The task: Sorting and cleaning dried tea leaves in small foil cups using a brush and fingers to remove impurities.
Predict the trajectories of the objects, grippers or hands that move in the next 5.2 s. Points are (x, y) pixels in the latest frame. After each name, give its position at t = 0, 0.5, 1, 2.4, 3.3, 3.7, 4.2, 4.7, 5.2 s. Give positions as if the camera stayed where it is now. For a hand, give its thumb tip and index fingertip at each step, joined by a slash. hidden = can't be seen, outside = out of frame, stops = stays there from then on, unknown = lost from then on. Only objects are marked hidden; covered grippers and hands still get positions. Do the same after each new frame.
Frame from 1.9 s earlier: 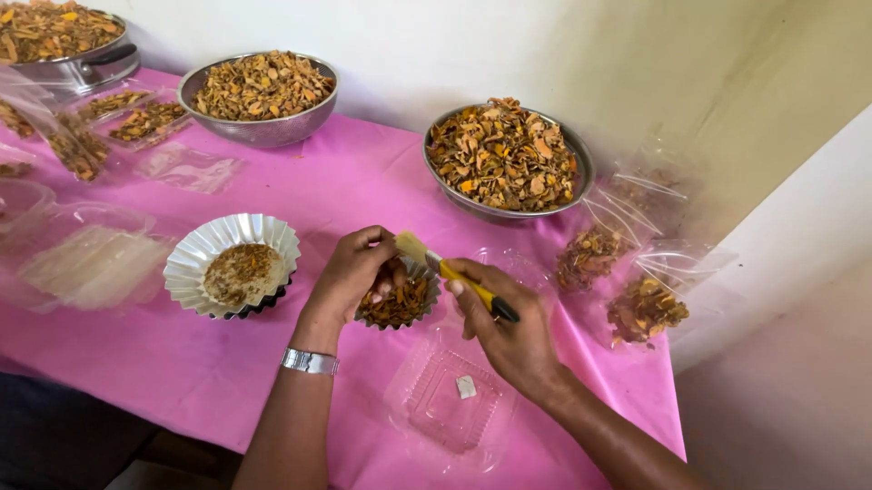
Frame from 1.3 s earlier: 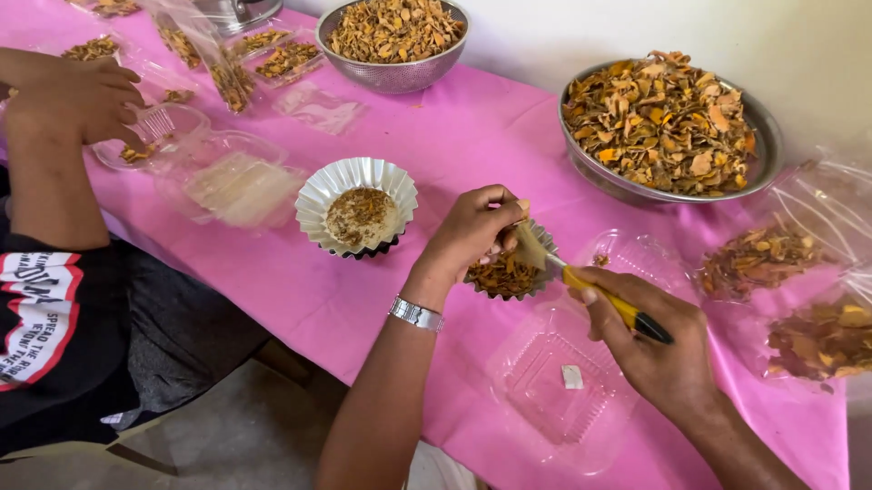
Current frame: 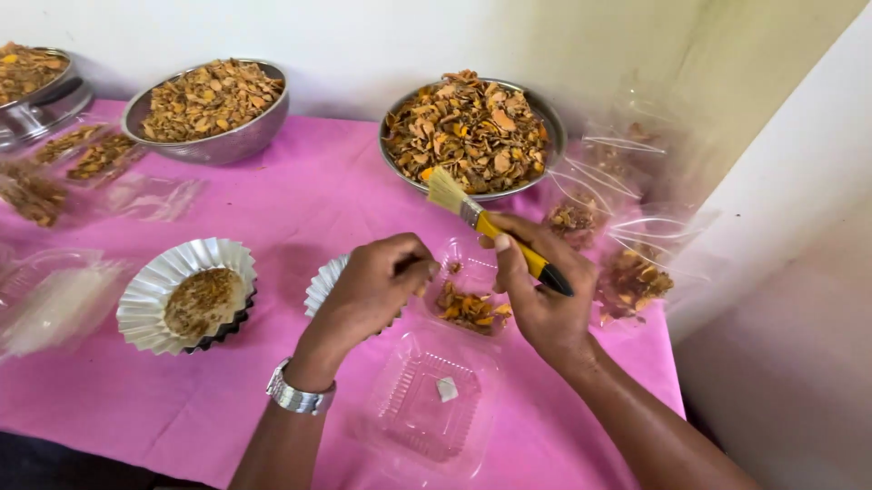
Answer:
yellow paintbrush with black tip: (496, 233) (524, 223) (504, 234) (441, 294) (482, 251) (473, 260) (450, 277) (491, 247) (496, 246)
left hand: (431, 269)/(434, 274) (471, 285)/(472, 288) (395, 300)/(395, 283) (388, 264)/(370, 285) (451, 273)/(441, 296) (416, 243)/(428, 260) (395, 254)/(413, 249) (397, 254)/(418, 246) (419, 276)/(423, 281)
right hand: (499, 240)/(489, 219) (532, 229)/(521, 208) (511, 240)/(502, 224) (446, 308)/(437, 278) (488, 261)/(482, 238) (474, 268)/(466, 246) (454, 287)/(444, 271) (496, 259)/(489, 242) (501, 257)/(498, 233)

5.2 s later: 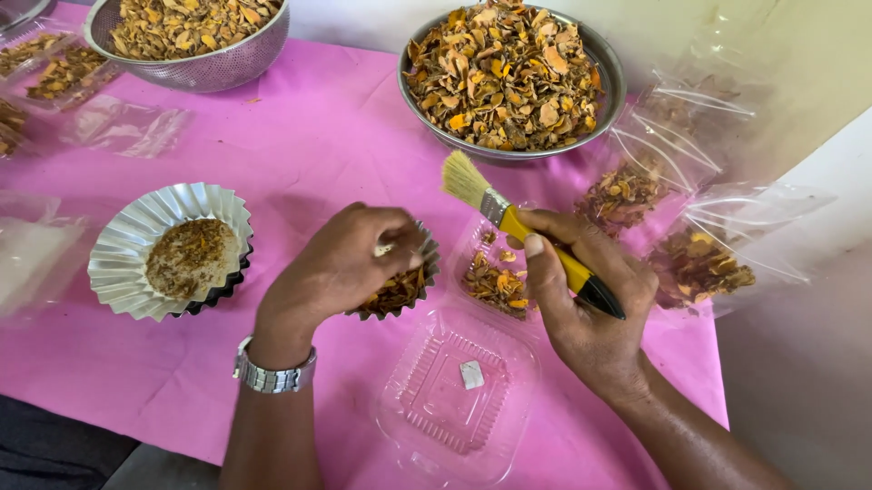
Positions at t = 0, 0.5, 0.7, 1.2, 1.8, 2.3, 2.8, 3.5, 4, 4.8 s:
yellow paintbrush with black tip: (527, 233) (498, 251) (492, 256) (476, 272) (531, 229) (510, 243) (475, 267) (493, 257) (522, 234) (540, 227)
thin reddish dried tea piece: hidden hidden hidden (398, 233) (426, 229) hidden hidden hidden hidden hidden
small yellow dried tea piece: hidden hidden hidden hidden hidden hidden hidden (412, 228) (503, 378) (509, 374)
left hand: (422, 256)/(427, 262) (374, 262)/(387, 277) (377, 254)/(392, 266) (386, 233)/(398, 246) (414, 235)/(422, 236) (377, 277)/(362, 284) (388, 243)/(389, 244) (402, 231)/(400, 233) (401, 259)/(400, 259) (484, 385)/(485, 370)
right hand: (534, 248)/(528, 216) (501, 263)/(496, 238) (495, 267)/(486, 243) (478, 280)/(468, 257) (537, 238)/(527, 217) (515, 253)/(506, 231) (481, 277)/(469, 251) (496, 264)/(487, 242) (532, 243)/(518, 220) (550, 239)/(533, 212)

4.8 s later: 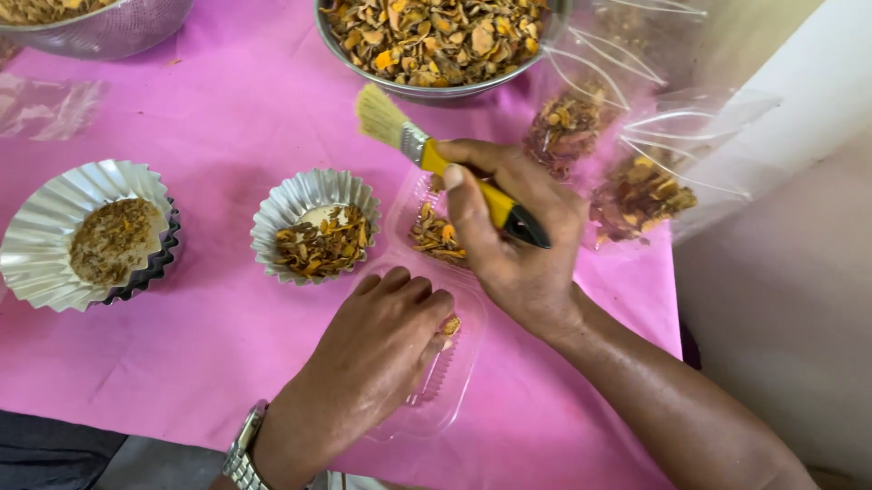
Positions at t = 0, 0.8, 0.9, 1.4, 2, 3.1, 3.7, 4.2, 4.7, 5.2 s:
yellow paintbrush with black tip: (451, 166) (488, 143) (492, 138) (450, 170) (424, 191) (387, 227) (391, 221) (448, 167) (443, 172) (432, 184)
left hand: (439, 338)/(439, 323) (426, 223)/(430, 243) (399, 193)/(396, 202) (333, 249)/(331, 230) (317, 215)/(312, 228) (313, 205)/(331, 216) (316, 201)/(328, 214) (417, 207)/(424, 223) (322, 235)/(328, 213) (295, 236)/(313, 237)
right hand: (459, 178)/(445, 151) (498, 154)/(484, 119) (505, 148)/(488, 116) (458, 177)/(451, 152) (426, 200)/(424, 176) (393, 246)/(380, 213) (398, 237)/(385, 202) (453, 173)/(447, 150) (447, 178)/(444, 156) (436, 194)/(431, 167)

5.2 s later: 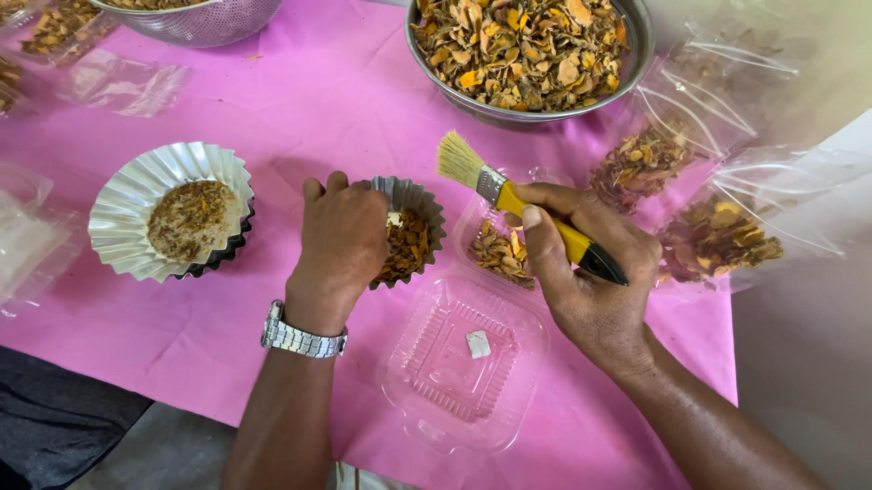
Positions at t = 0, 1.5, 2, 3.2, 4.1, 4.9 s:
yellow paintbrush with black tip: (527, 207) (560, 188) (533, 204) (500, 223) (516, 209) (519, 211)
tan dried tea slice: hidden hidden hidden (406, 204) (407, 171) hidden
left hand: (351, 238)/(369, 241) (491, 215)/(499, 199) (404, 231)/(410, 230) (398, 198)/(403, 205) (398, 171)/(404, 171) (405, 223)/(402, 224)
right hand: (533, 217)/(526, 191) (573, 198)/(558, 175) (541, 216)/(532, 188) (503, 236)/(495, 209) (525, 222)/(509, 199) (528, 221)/(521, 197)

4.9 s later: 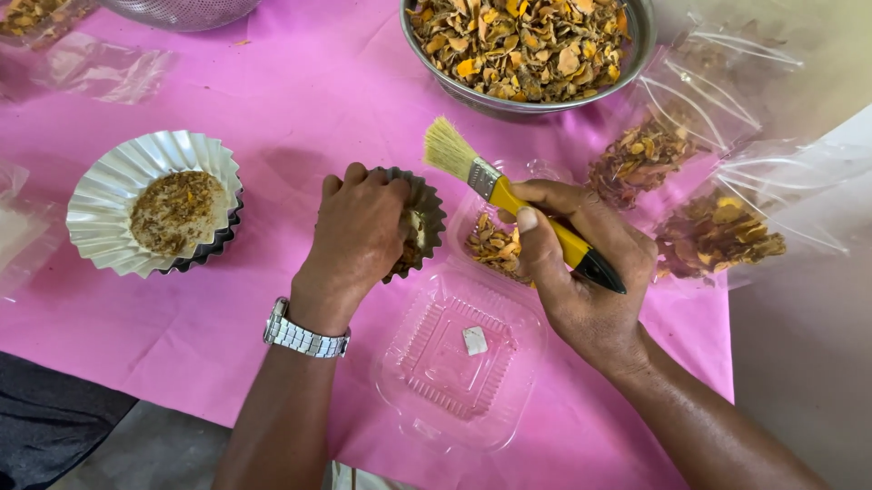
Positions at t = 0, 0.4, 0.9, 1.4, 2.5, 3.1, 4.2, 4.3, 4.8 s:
yellow paintbrush with black tip: (519, 204) (511, 209) (517, 207) (510, 209) (492, 221) (472, 234) (512, 207) (510, 208) (496, 219)
left hand: (400, 215)/(396, 217) (375, 223)/(390, 226) (392, 233)/(399, 204) (387, 212)/(393, 210) (354, 208)/(381, 214) (375, 200)/(389, 207) (357, 215)/(376, 220) (352, 225)/(375, 225) (388, 178)/(410, 168)
right hand: (528, 216)/(521, 190) (516, 220)/(511, 195) (522, 217)/(512, 192) (516, 219)/(508, 194) (498, 228)/(486, 207) (473, 251)/(467, 222) (513, 216)/(507, 194) (512, 216)/(503, 195) (500, 232)/(491, 207)

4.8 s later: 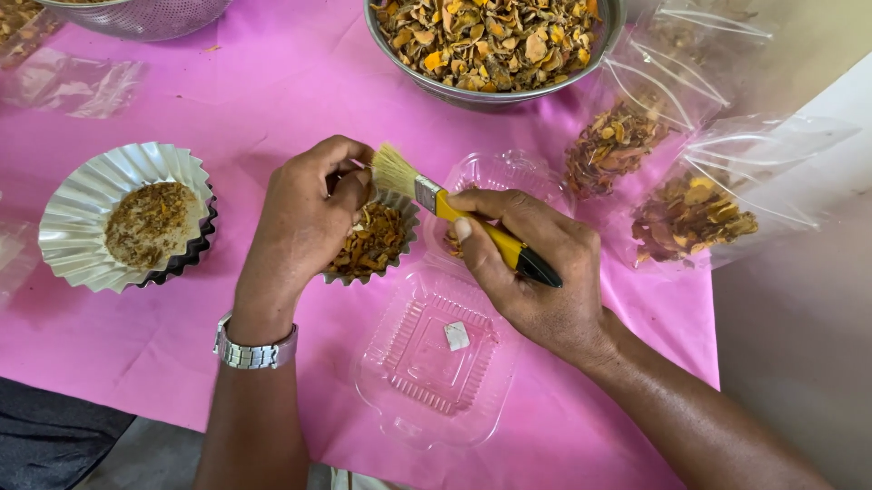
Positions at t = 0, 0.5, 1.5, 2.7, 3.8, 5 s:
yellow paintbrush with black tip: (461, 214) (455, 217) (498, 193) (464, 214) (505, 181) (462, 212)
left hand: (360, 178)/(381, 166) (366, 176)/(382, 166) (375, 163)/(373, 162) (377, 199)/(387, 188) (429, 197)/(442, 179) (367, 189)/(372, 193)
right hand: (465, 226)/(455, 201) (461, 234)/(450, 199) (510, 203)/(497, 184) (470, 225)/(459, 200) (513, 187)/(502, 167) (464, 221)/(455, 199)

